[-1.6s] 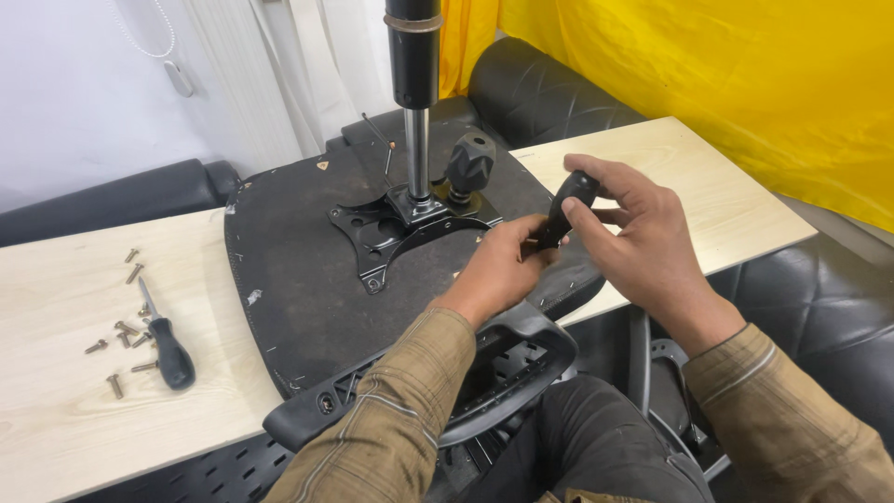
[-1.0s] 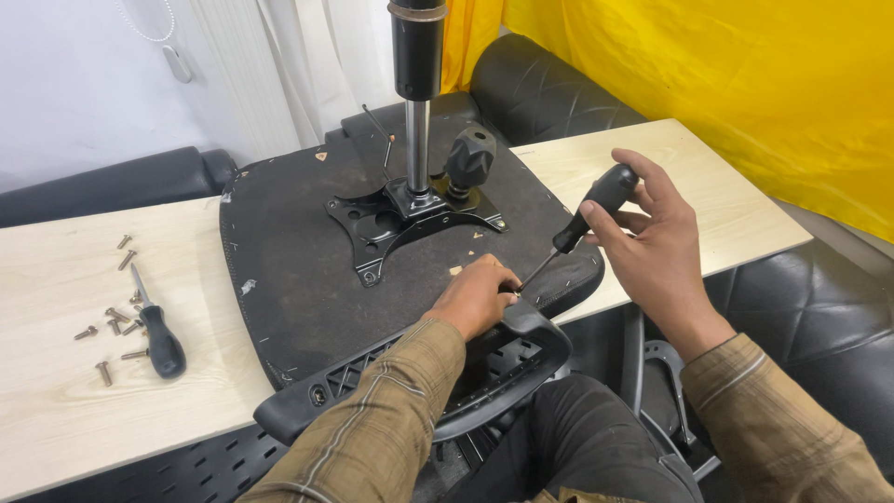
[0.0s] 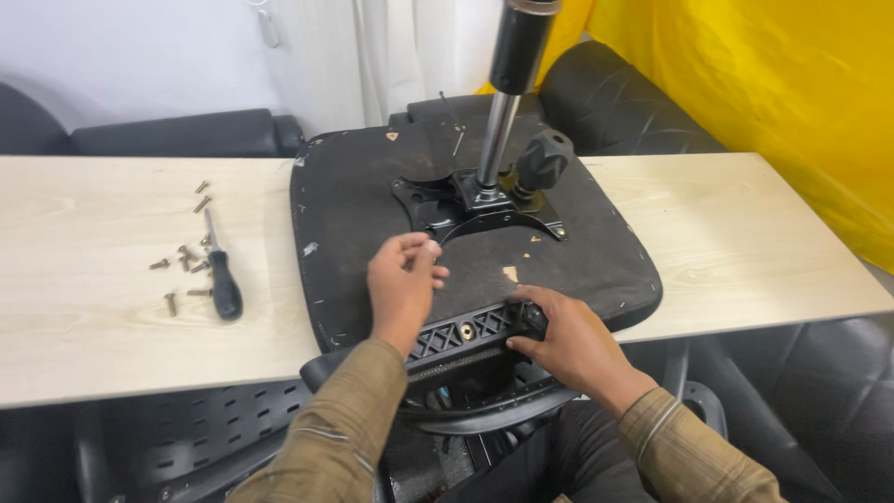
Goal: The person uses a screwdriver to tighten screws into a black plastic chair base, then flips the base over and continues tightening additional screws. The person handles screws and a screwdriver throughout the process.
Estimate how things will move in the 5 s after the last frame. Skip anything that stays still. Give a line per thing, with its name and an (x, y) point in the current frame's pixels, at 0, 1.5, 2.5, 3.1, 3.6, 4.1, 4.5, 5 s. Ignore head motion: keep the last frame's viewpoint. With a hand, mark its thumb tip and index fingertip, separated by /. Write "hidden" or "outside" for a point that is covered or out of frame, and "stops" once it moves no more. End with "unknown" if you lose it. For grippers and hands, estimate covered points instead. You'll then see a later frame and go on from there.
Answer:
black-handled screwdriver: (532, 320) (597, 338) (773, 317) (863, 369) outside (758, 413) (687, 349) (678, 348)
black plastic armrest: (454, 356) (443, 360) (509, 325) (833, 410) (764, 418) (694, 404) stops
left hand: (432, 247)/(428, 239) (350, 396)/(304, 353) (378, 327)/(319, 288) (606, 391)/(573, 338) (573, 395)/(554, 360) (488, 363)/(461, 329) (416, 367)/(325, 357) (389, 343)/(315, 330)
right hand: (513, 345)/(516, 294) (562, 363)/(595, 318) (687, 338)/(715, 313) outside (860, 416)/outside (708, 361)/(719, 362) (631, 288)/(650, 305) (628, 285)/(642, 304)

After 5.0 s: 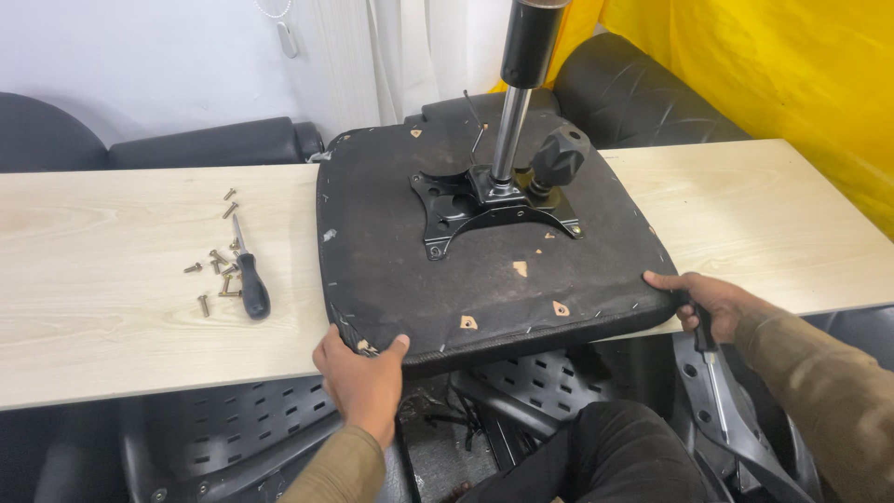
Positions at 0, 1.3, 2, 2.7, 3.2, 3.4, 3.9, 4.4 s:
black-handled screwdriver: (705, 342) (633, 392) (690, 303) (668, 283) (590, 225) (595, 223) (554, 222) (576, 218)
black chair seat with gas cylinder: (489, 235) (468, 239) (467, 241) (479, 249) (467, 248) stops
left hand: (406, 340)/(337, 328) (359, 259)/(323, 229) (381, 274)/(349, 249) (404, 274)/(389, 247) (459, 295)/(433, 263) stops
right hand: (650, 279)/(666, 298) (579, 318)/(593, 336) (622, 256)/(646, 273) (632, 296)/(668, 315) (581, 176)/(603, 190) (590, 176)/(612, 189) (527, 179)/(543, 213) (575, 214)/(601, 209)

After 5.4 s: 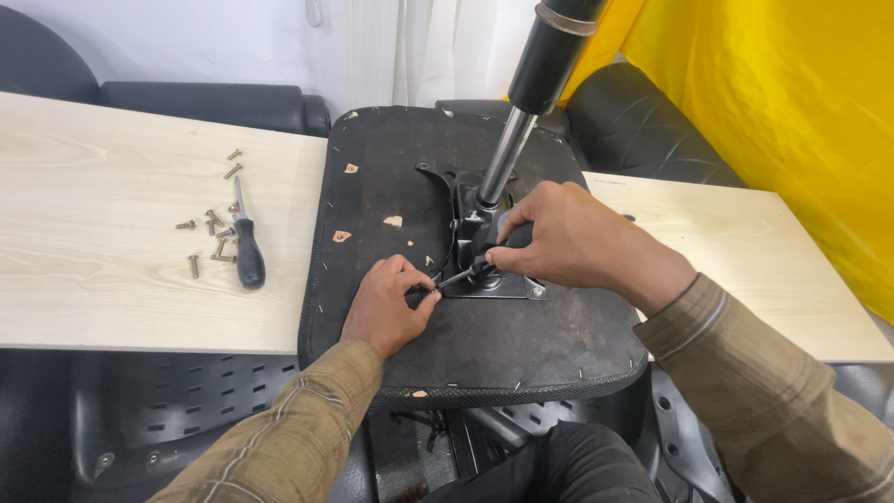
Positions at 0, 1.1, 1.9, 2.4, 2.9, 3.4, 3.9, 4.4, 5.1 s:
black-handled screwdriver: (485, 261) (448, 257) (448, 255) (469, 177) (462, 225) (453, 225) (456, 219) (466, 218) (463, 235)
left hand: (436, 298)/(429, 292) (435, 297)/(433, 289) (515, 199)/(505, 192) (506, 193)/(496, 209) (463, 271)/(454, 256) (445, 301)/(441, 293) stops
right hand: (493, 260)/(509, 247) (457, 238)/(491, 241) (423, 148)/(438, 178) (437, 176)/(486, 166) (450, 210)/(496, 211) (434, 220)/(439, 182) (440, 196)/(465, 157) (461, 190)/(469, 162) (445, 215)/(459, 188)

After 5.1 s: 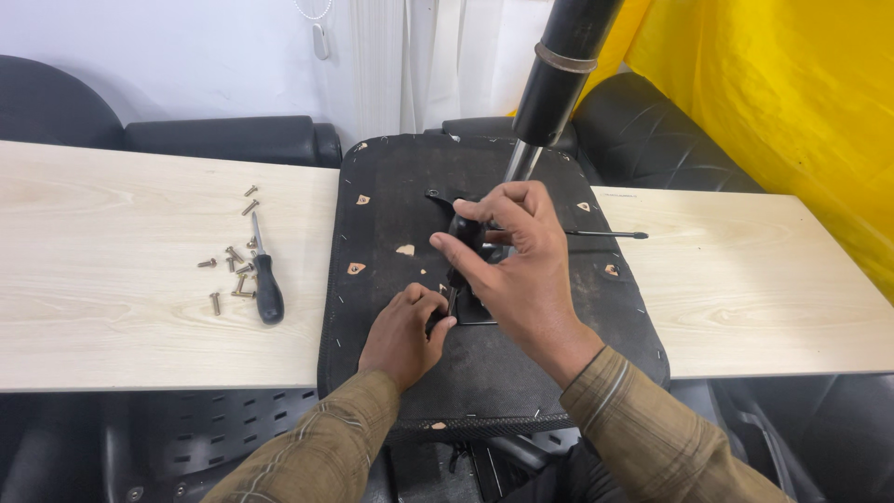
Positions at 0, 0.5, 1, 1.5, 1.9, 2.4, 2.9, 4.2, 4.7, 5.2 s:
right hand: (441, 239)/(454, 212) (447, 241)/(461, 193) (450, 236)/(449, 190) (446, 229)/(452, 191) (444, 226)/(450, 197) (441, 233)/(450, 192) (444, 230)/(448, 192) (450, 226)/(460, 192) (449, 226)/(453, 183) (446, 222)/(455, 181)

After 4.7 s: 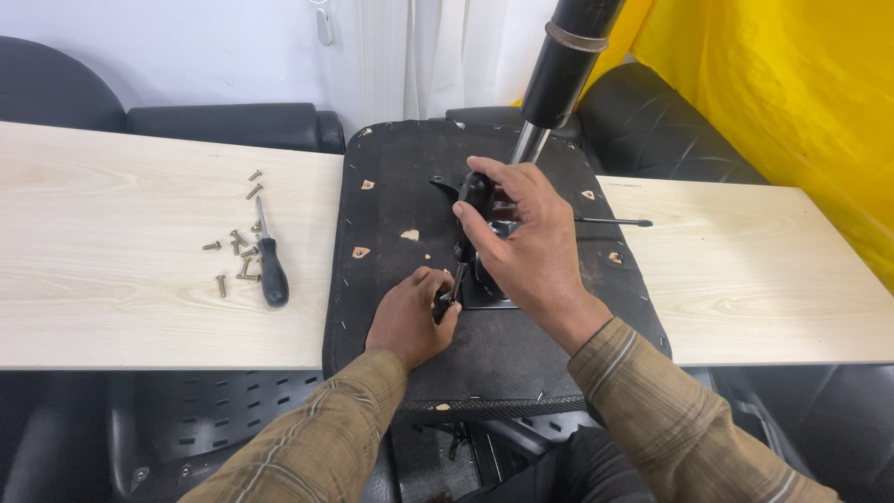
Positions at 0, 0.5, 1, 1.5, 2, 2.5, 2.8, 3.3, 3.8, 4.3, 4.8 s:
black-handled screwdriver: (467, 236) (470, 237) (468, 239) (474, 234) (477, 235) (466, 235) (471, 239) (474, 237) (474, 235) (481, 237) (486, 234)
right hand: (463, 210)/(468, 167) (461, 206)/(470, 165) (464, 207)/(471, 172) (485, 202)/(481, 167) (463, 201)/(479, 146) (465, 202)/(472, 169) (465, 200)/(474, 172) (468, 202)/(473, 167) (478, 202)/(476, 163) (472, 207)/(491, 155) (490, 203)/(498, 161)

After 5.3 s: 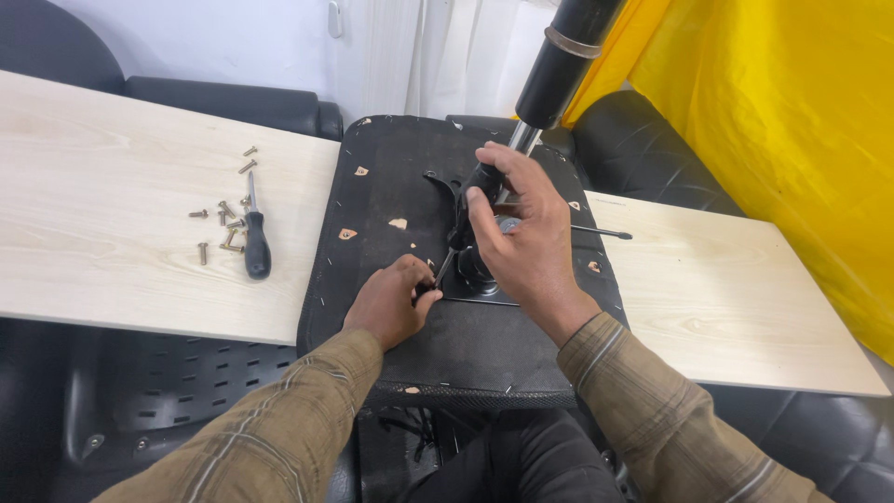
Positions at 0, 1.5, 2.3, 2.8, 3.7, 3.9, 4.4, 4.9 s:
left hand: (438, 297)/(427, 288) (446, 260)/(451, 253) (454, 266)/(451, 261) (454, 263)/(451, 254) (456, 269)/(449, 261) (457, 264)/(458, 253) stops
right hand: (470, 194)/(477, 152) (466, 197)/(472, 143) (454, 204)/(455, 151) (468, 200)/(471, 150) (461, 203)/(471, 143) (462, 203)/(470, 143) (465, 202)/(473, 140) (469, 198)/(477, 145)

